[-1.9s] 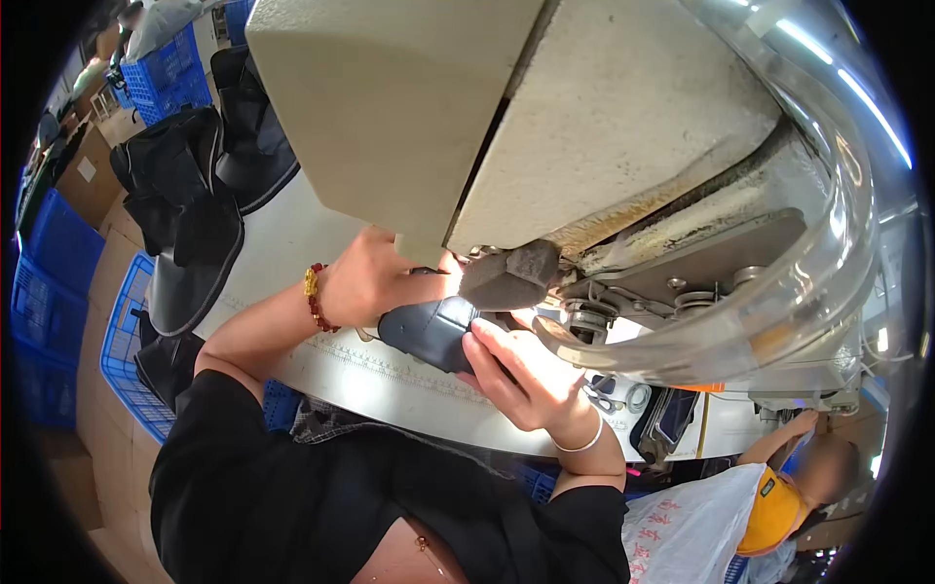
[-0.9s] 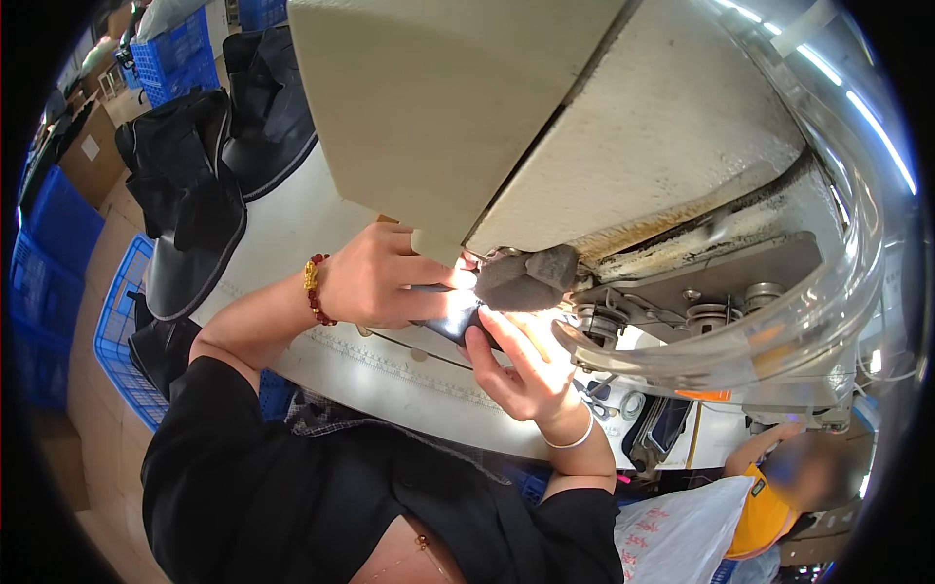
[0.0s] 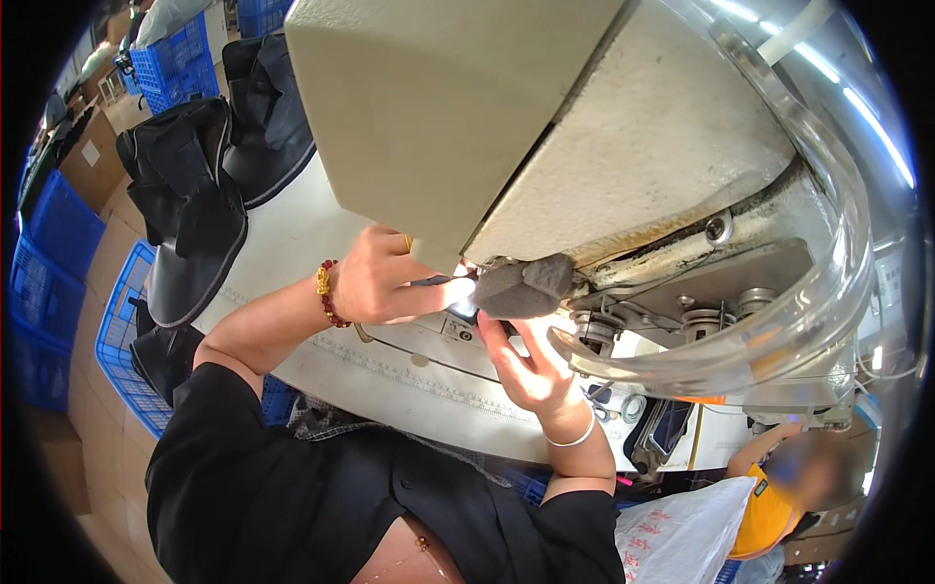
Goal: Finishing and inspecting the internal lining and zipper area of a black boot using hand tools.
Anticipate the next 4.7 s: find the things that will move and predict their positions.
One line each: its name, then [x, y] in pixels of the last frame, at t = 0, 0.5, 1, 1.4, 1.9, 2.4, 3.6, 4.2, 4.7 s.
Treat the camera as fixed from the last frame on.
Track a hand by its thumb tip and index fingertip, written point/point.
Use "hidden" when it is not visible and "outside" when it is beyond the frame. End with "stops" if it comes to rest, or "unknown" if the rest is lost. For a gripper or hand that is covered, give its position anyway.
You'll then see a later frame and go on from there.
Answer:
black leather zippered boot upper: [459, 302] [464, 295] [466, 294] [464, 285] [463, 280] hidden hidden [325, 239] [322, 267]
left hand: [427, 294]/[437, 285] [452, 316]/[441, 300] [450, 300]/[445, 278] [450, 286]/[438, 276] [428, 266]/[451, 270] [433, 267]/[454, 261] [421, 232]/[447, 204] [280, 370]/[296, 350] [297, 388]/[314, 374]
right hand: [487, 324]/[481, 319] [498, 318]/[486, 306] [511, 319]/[492, 303] [526, 318]/[507, 301] [528, 320]/[512, 303] [529, 313]/[546, 308] [540, 295]/[545, 283] [478, 350]/[421, 330] [410, 338]/[396, 326]

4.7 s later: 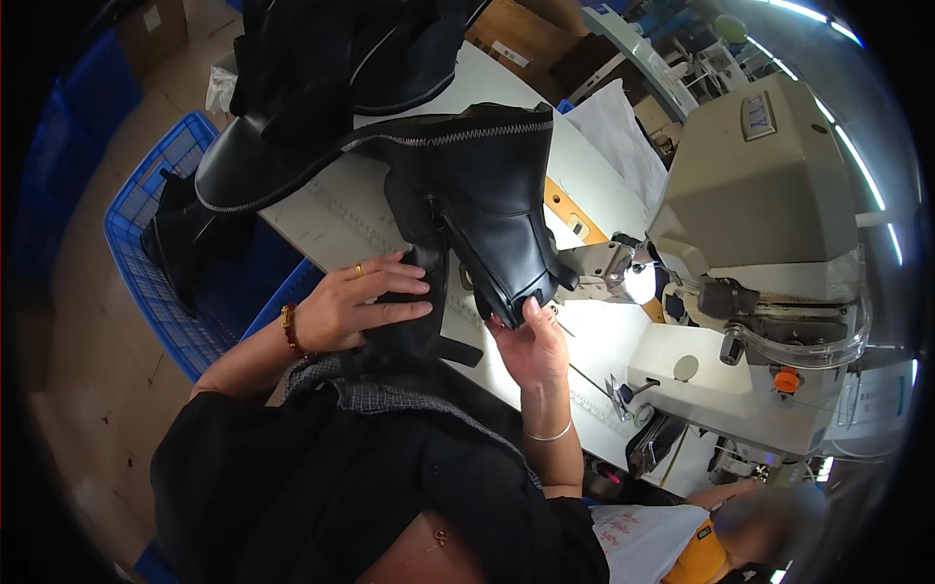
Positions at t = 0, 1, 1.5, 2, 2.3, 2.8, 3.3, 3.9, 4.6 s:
black leather zippered boot upper: [465, 204] [530, 217] [536, 222] [521, 228] [514, 230] [491, 238] [484, 238] [489, 233] [516, 232]
left hand: [387, 318]/[425, 309] [488, 351]/[527, 329] [518, 343]/[568, 329] [512, 340]/[558, 327] [502, 338]/[538, 320] [433, 331]/[446, 299] [429, 328]/[440, 301] [435, 339]/[453, 306] [471, 371]/[509, 362]
right hand: [529, 299]/[515, 284] [517, 340]/[472, 320] [544, 336]/[525, 320] [536, 327]/[512, 311] [528, 330]/[502, 312] [481, 341]/[462, 325] [466, 344]/[450, 334] [480, 352]/[455, 343] [597, 401]/[613, 386]

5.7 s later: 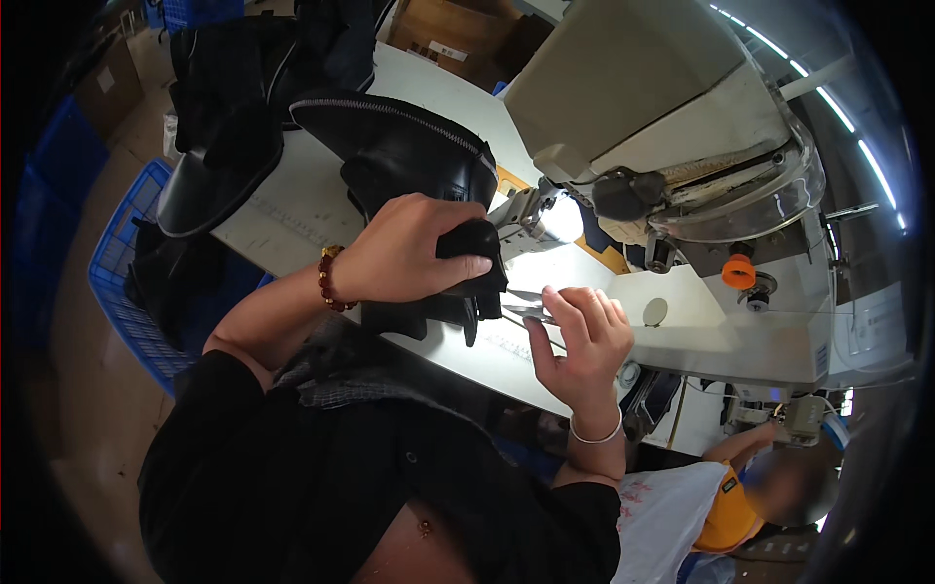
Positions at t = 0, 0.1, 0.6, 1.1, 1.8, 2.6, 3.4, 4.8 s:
black leather zippered boot upper: [424, 190] [423, 188] [422, 184] [419, 185] [417, 234] [285, 190] [392, 247] [405, 257]
small metal thread scissors: [538, 307] [532, 300] [519, 293] [511, 294] [479, 349] [535, 318] [464, 348] [480, 319]
left hand: [482, 266]/[477, 229] [482, 268]/[476, 230] [478, 271]/[470, 234] [472, 272]/[469, 237] [395, 369]/[452, 361] [187, 225]/[210, 193] [382, 315]/[389, 269] [397, 327]/[400, 279]
right hand: [534, 316]/[547, 291] [529, 309]/[542, 286] [519, 300]/[532, 279] [517, 300]/[530, 286] [478, 331]/[492, 287] [508, 299]/[508, 266] [433, 321]/[445, 286] [458, 329]/[470, 293]

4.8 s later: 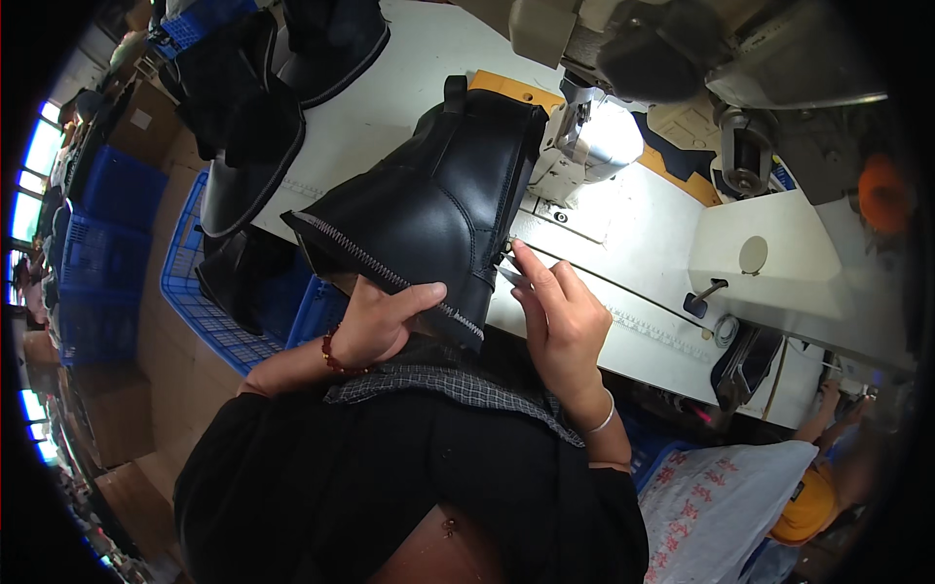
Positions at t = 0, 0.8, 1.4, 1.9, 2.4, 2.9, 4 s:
black leather zippered boot upper: [435, 212] [480, 227] [500, 290] [292, 242] [450, 251] [466, 251] [472, 237]
small metal thread scissors: [520, 277] [613, 226] [634, 289] [525, 216] [596, 252] [568, 244] [546, 235]
left hand: [435, 292]/[434, 237] [349, 566]/[493, 499] [489, 344]/[556, 214] [297, 207]/[287, 111] [453, 223]/[433, 190] [487, 223]/[466, 223] [490, 220]/[460, 230]
right hand: [510, 288]/[516, 244] [611, 228]/[581, 178] [597, 265]/[584, 252] [502, 183]/[514, 155] [557, 228]/[547, 215] [549, 256]/[584, 209] [556, 264]/[550, 214]

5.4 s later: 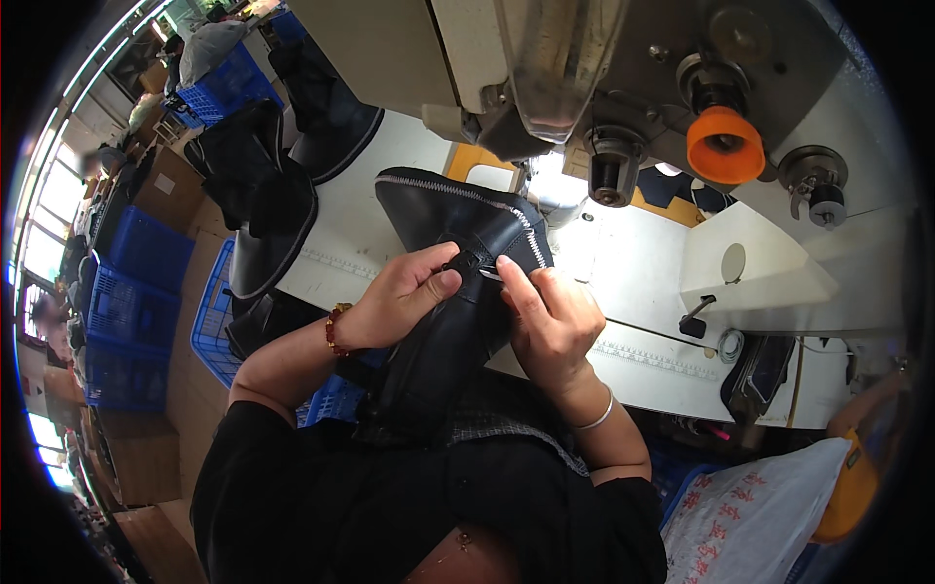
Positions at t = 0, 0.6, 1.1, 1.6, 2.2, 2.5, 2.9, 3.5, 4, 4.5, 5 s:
small metal thread scissors: [504, 277] [512, 282] [509, 279] [504, 273] [547, 266] [520, 282] [499, 309] [519, 317] [505, 310] [533, 282] [514, 273]
left hand: [459, 271]/[450, 286] [463, 278]/[457, 288] [467, 282]/[462, 285] [468, 281]/[456, 284] [471, 279]/[452, 285] [471, 281]/[450, 287] [472, 284]/[460, 279] [475, 286]/[463, 277] [477, 286]/[462, 280] [467, 291]/[447, 279] [469, 294]/[480, 235]
right hand: [511, 289]/[501, 258] [516, 296]/[518, 260] [517, 296]/[515, 259] [517, 289]/[510, 254] [536, 275]/[533, 244] [517, 299]/[524, 255] [501, 292]/[493, 269] [497, 286]/[499, 272] [507, 271]/[510, 260] [520, 296]/[542, 267] [513, 287]/[531, 263]

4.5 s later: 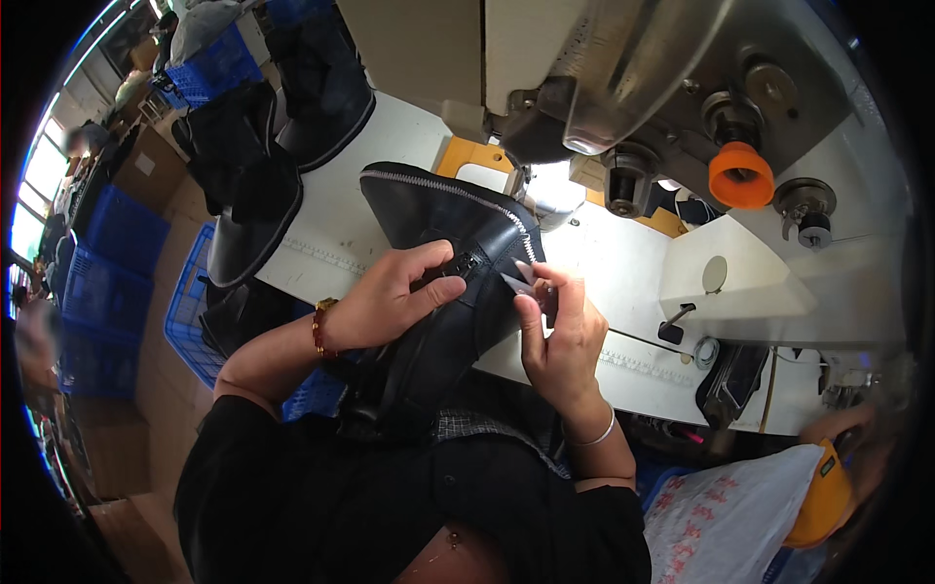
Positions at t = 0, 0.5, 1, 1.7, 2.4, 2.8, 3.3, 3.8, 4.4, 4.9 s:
black leather zippered boot upper: [441, 292] [445, 290] [441, 288] [433, 293] [431, 293] [431, 293] [417, 277] [435, 280] stops
small metal thread scissors: [526, 283] [508, 273] [496, 272] [479, 263] [476, 261] [477, 265] [476, 259] [486, 271] stops
left hand: [461, 289]/[438, 276] [462, 292]/[478, 234] [449, 256]/[475, 231] [439, 244]/[440, 228] [447, 242]/[449, 229] [459, 244]/[452, 230] [426, 280]/[424, 206] [447, 281]/[462, 228] stops
right hand: [512, 296]/[535, 269] [506, 287]/[526, 265] [489, 287]/[509, 273] [472, 277]/[496, 266] [471, 269]/[491, 259] [465, 270]/[486, 258] [482, 278]/[487, 233] [489, 292]/[494, 249] [496, 290]/[497, 250] [498, 288]/[498, 248]

